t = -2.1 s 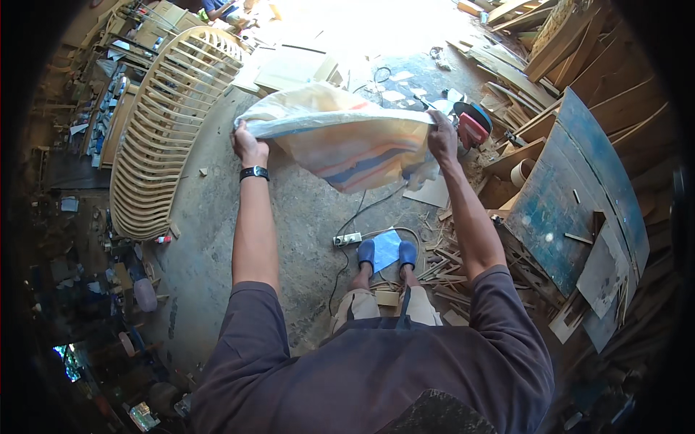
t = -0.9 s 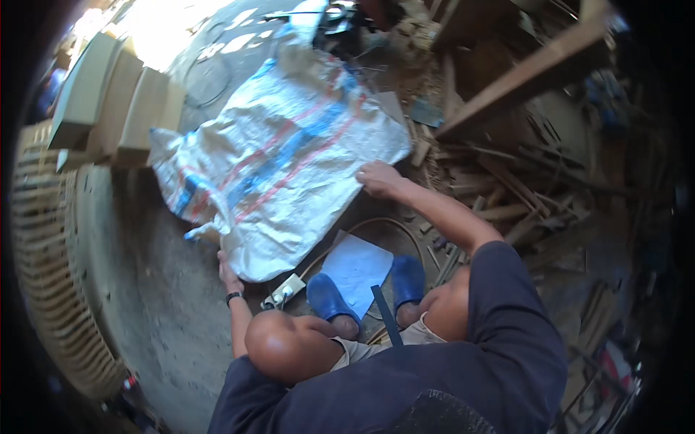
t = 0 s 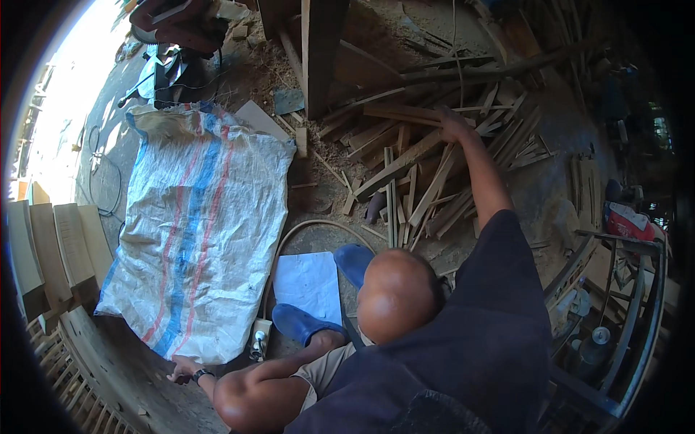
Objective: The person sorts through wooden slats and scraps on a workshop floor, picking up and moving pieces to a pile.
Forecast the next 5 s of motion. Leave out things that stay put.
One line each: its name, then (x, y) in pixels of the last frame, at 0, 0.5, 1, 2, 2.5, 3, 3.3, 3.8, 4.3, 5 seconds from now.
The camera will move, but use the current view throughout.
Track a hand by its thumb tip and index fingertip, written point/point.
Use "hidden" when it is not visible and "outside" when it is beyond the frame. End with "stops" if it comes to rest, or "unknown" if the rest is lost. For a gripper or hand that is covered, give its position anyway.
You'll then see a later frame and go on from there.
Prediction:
long tapered wooden slat: (440, 119) (421, 128) (464, 163) (301, 179) (191, 240) (215, 238) (196, 245) (195, 248) (210, 260) (213, 254)
short thin wooden stick: hidden hidden hidden (369, 234) (369, 234) (369, 234) (369, 234) (325, 242) (197, 222) (197, 222)
bunch of long pale wooden slats: hidden hidden hidden hidden hidden hidden hidden hidden (449, 166) (459, 186)
left hand: (174, 356)/(168, 373) (148, 303)/(130, 305) (322, 210)/(319, 199) (137, 267)/(135, 262) (93, 327)/(74, 333) (219, 258)/(224, 248) (198, 254)/(193, 246) (243, 263)/(216, 270) (248, 280)/(226, 284) (240, 283)/(221, 277)
right hand: (440, 130)/(435, 104) (421, 137)/(419, 124) (462, 174)/(472, 170) (418, 160)/(433, 130) (334, 178)/(323, 155) (270, 257)/(272, 264) (229, 265)/(239, 266) (342, 225)/(337, 221) (295, 193)/(290, 176) (454, 172)/(472, 179)

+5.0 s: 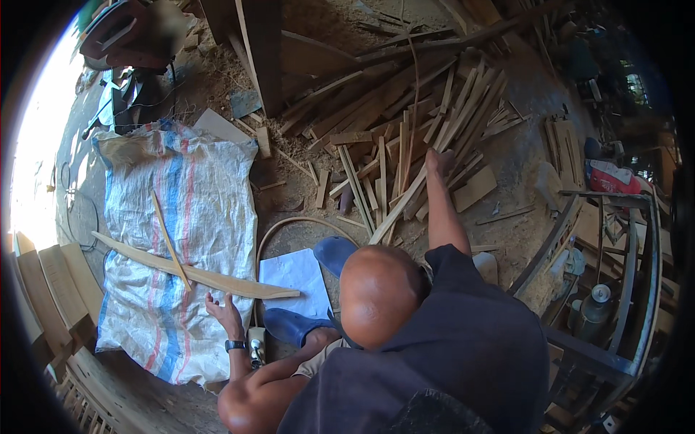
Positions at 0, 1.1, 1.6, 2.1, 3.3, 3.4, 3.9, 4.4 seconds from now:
long tapered wooden slat: (193, 275) (193, 275) (193, 275) (193, 275) (180, 292) (197, 280) stops
bunch of long pale wooden slats: (434, 163) (466, 171) (430, 156) (450, 138) (177, 256) (176, 246) (187, 239) (187, 239)
left hand: (229, 294)/(210, 292) (236, 288)/(218, 284) (222, 289)/(208, 285) (238, 276)/(223, 281) (214, 274)/(216, 273) (212, 272)/(213, 273) (205, 272)/(188, 275) (203, 299)/(201, 295)
right hand: (427, 149)/(447, 154) (441, 174)/(449, 177) (428, 139)/(423, 137) (488, 107)/(479, 94) (230, 271)/(220, 233) (231, 283)/(215, 238) (265, 223)/(266, 216) (346, 165)/(325, 135)

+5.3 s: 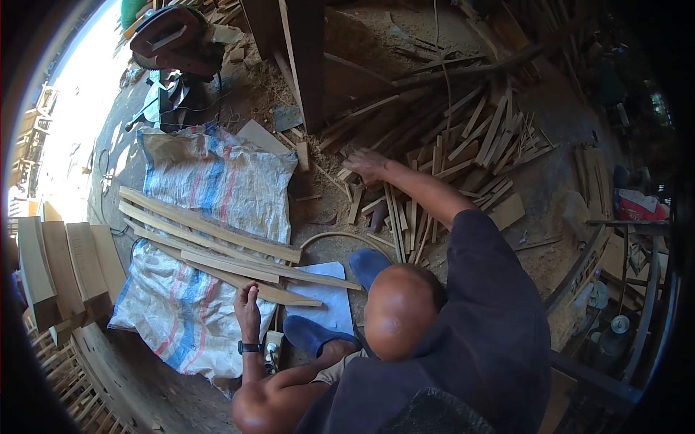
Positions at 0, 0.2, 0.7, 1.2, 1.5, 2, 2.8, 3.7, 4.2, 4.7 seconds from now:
long dark rough wooden slat: (396, 132) (371, 151) (256, 233) (156, 277) (191, 256) (219, 258) stops
flat orange-brown board with notched end: hidden hidden hidden hidden hidden hidden hidden (265, 186) (237, 218) (180, 259)
left hand: (253, 288)/(255, 284) (260, 288)/(261, 282) (211, 273)/(212, 254) (105, 282)/(119, 270) (133, 232)/(130, 242) (206, 245)/(187, 248) (212, 251)/(195, 251) (251, 223)/(266, 222) (269, 232)/(253, 214) (176, 271)/(169, 268)
right hand: (365, 182)/(345, 167) (330, 199)/(315, 190) (166, 352)/(138, 327) (252, 265)/(240, 247) (209, 271)/(207, 249) (336, 172)/(329, 149) (350, 166)/(344, 151) (271, 274)/(275, 251) (294, 241)/(298, 220) (343, 169)/(349, 164)

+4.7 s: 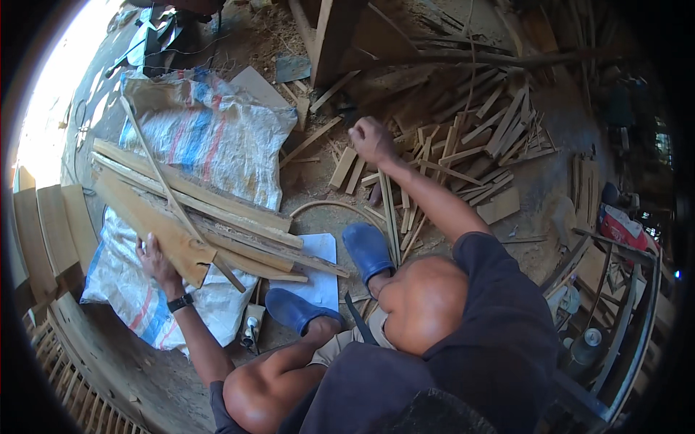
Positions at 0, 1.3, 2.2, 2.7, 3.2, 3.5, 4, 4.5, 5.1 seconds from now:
flat orange-brown board with notched end: (155, 228) (153, 242) (168, 258) stops
wide curved wooden offcut: (396, 98) (356, 142) (172, 249) (159, 226) (193, 237) stops
bunch of short wooden boards: hidden hidden hidden hidden hidden hidden (445, 158) (350, 137) (228, 192)
left hand: (150, 238)/(143, 233) (185, 251)/(163, 262) (159, 289)/(146, 288) (187, 257)/(169, 257) (185, 271)/(166, 269) (190, 278)/(171, 276) (189, 276)/(172, 273) (203, 229)/(187, 218) (264, 224)/(259, 202)
right hand: (349, 134)/(356, 129) (340, 174)/(348, 164) (239, 298)/(220, 275) (400, 138)/(402, 124) (442, 156)/(418, 121) (448, 163)/(420, 131) (454, 173)/(437, 150) (384, 127)/(371, 104) (228, 197)/(208, 144)

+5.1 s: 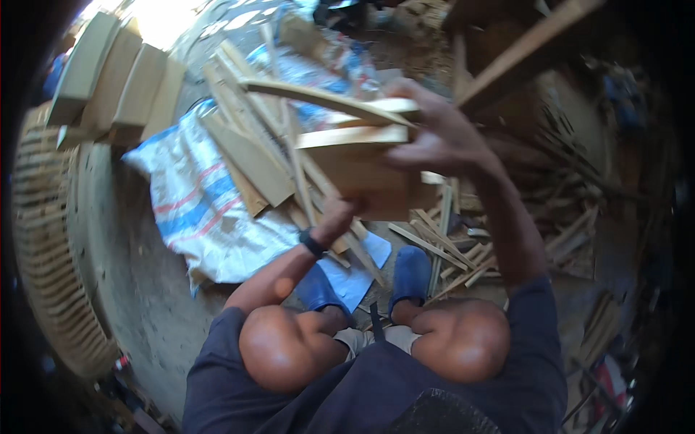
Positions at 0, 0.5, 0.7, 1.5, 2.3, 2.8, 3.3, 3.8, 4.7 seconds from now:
bunch of short wooden boards: (364, 157) (222, 166) (223, 165) (232, 167) stops
orange electrical cable: hidden hidden hidden (524, 225) (508, 202) (504, 191) (480, 182) (499, 190) (499, 190)
long curved wooden plank: hidden (512, 207) (512, 207) (512, 207) (512, 207) (533, 205) (555, 219) (506, 196) (226, 172)
left hand: (355, 203)/(358, 184) (214, 171)/(216, 168) (244, 178)/(223, 170) (398, 242)/(400, 232) (392, 237)/(390, 234) (467, 265)/(475, 255) (443, 249)/(448, 241) (453, 196)/(449, 180) (165, 83)/(176, 99)
right hand: (376, 160)/(375, 113) (432, 143)/(433, 142) (521, 199)/(529, 206) (498, 252)/(491, 258) (497, 211)/(504, 189) (479, 210)/(478, 191) (533, 233)/(532, 217) (391, 160)/(393, 145) (531, 229)/(539, 243)

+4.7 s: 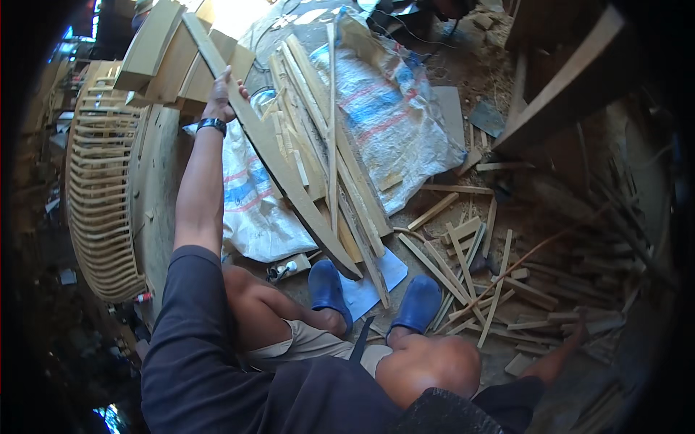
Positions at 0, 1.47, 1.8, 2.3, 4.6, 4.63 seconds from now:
long curved wooden plank: (271, 157) (320, 167) (320, 167) hidden hidden hidden
bunch of short pale wooden slats: (581, 320) (568, 339) (469, 254) (334, 124) (335, 113) (335, 113)
left hand: (227, 64)/(238, 79) (298, 174)/(292, 165) (291, 168)/(280, 166) (335, 162)/(336, 143) (332, 196)/(321, 164) (331, 197)/(321, 165)
right hand: (570, 297)/(573, 314) (550, 332)/(571, 320) (459, 332)/(485, 289) (322, 211)/(339, 178) unknown

